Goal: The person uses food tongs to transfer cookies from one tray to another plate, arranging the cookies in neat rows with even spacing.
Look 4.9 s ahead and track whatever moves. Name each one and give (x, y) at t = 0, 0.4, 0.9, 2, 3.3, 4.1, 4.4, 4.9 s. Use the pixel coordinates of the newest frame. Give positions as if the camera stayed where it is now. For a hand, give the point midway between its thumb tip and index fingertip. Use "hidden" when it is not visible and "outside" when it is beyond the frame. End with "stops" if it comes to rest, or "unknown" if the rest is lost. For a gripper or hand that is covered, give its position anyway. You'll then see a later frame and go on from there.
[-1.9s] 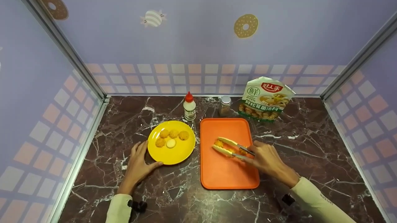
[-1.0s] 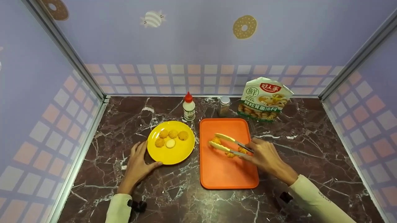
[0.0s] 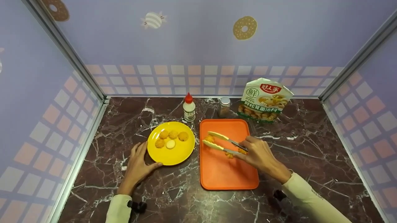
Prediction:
yellow-tipped metal food tongs: (226, 144) (222, 144) (218, 145) (209, 147) (199, 148) (197, 147) (197, 146) (207, 143)
golden swirl cookie: (210, 139) (206, 140) (201, 141) (193, 143) (184, 144) stops
right hand: (234, 149) (230, 149) (226, 149) (217, 151) (207, 150) (204, 150) (205, 150) (215, 146)

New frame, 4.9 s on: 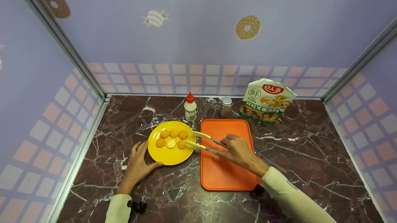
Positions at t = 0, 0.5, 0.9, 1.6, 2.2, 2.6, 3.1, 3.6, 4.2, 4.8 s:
yellow-tipped metal food tongs: (208, 143) (218, 142) (227, 141) (242, 141) (250, 143) (254, 149) (254, 155) (254, 157) (252, 157) (250, 155)
right hand: (216, 147) (225, 145) (234, 146) (249, 147) (259, 150) (263, 154) (264, 158) (263, 160) (261, 160) (259, 158)

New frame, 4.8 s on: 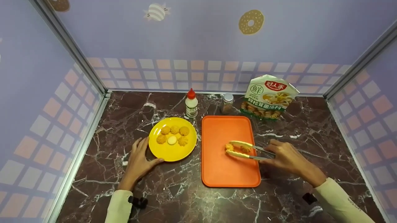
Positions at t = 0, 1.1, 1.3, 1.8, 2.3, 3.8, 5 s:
yellow-tipped metal food tongs: (251, 152) (246, 150) (242, 148) (235, 145) (228, 142) (205, 144) (190, 148)
golden swirl cookie: (230, 147) (224, 146) (220, 144) (214, 141) (207, 139) (184, 141) (170, 146)
right hand: (260, 155) (254, 153) (251, 151) (243, 147) (236, 145) (213, 146) (199, 149)

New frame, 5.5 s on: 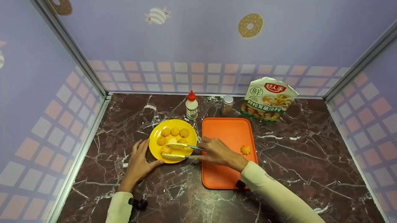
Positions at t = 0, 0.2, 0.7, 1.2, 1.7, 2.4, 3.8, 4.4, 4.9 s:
yellow-tipped metal food tongs: (186, 152) (186, 151) (184, 150) (196, 144) (209, 141) (230, 142) (262, 150) (266, 157) (267, 156)
right hand: (195, 152) (194, 152) (192, 151) (203, 147) (216, 144) (237, 146) (271, 156) (276, 161) (275, 160)

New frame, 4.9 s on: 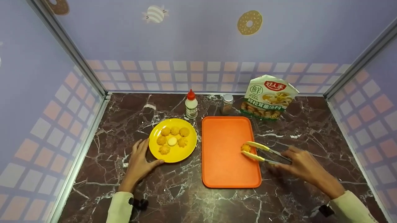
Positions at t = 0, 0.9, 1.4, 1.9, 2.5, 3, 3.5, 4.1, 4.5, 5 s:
yellow-tipped metal food tongs: (267, 154) (265, 154) (265, 154) (266, 154) (264, 152) (258, 149) (254, 147) (249, 152) (249, 150) (252, 148)
golden swirl cookie: (246, 148) (246, 148) (246, 149) (246, 148) (244, 146) (238, 143) (227, 143) (227, 143) (229, 144) (234, 141)
right hand: (276, 158) (274, 158) (274, 158) (274, 158) (272, 156) (267, 154) (263, 152) (257, 154) (257, 153) (259, 151)

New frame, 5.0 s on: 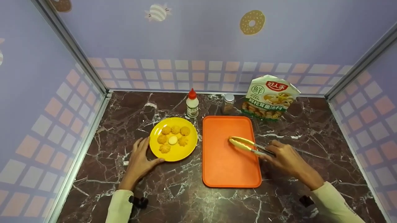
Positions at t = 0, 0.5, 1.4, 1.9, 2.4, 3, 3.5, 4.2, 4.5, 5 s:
yellow-tipped metal food tongs: (253, 147) (247, 147) (221, 149) (212, 150) (205, 151) (195, 156) (197, 152) (193, 156) (195, 153) (198, 151)
golden swirl cookie: (234, 141) (226, 139) (201, 143) (193, 145) (187, 146) (177, 151) stops
right hand: (260, 151) (255, 151) (229, 152) (220, 152) (213, 153) (202, 158) (203, 155) (200, 159) (202, 158) (206, 154)

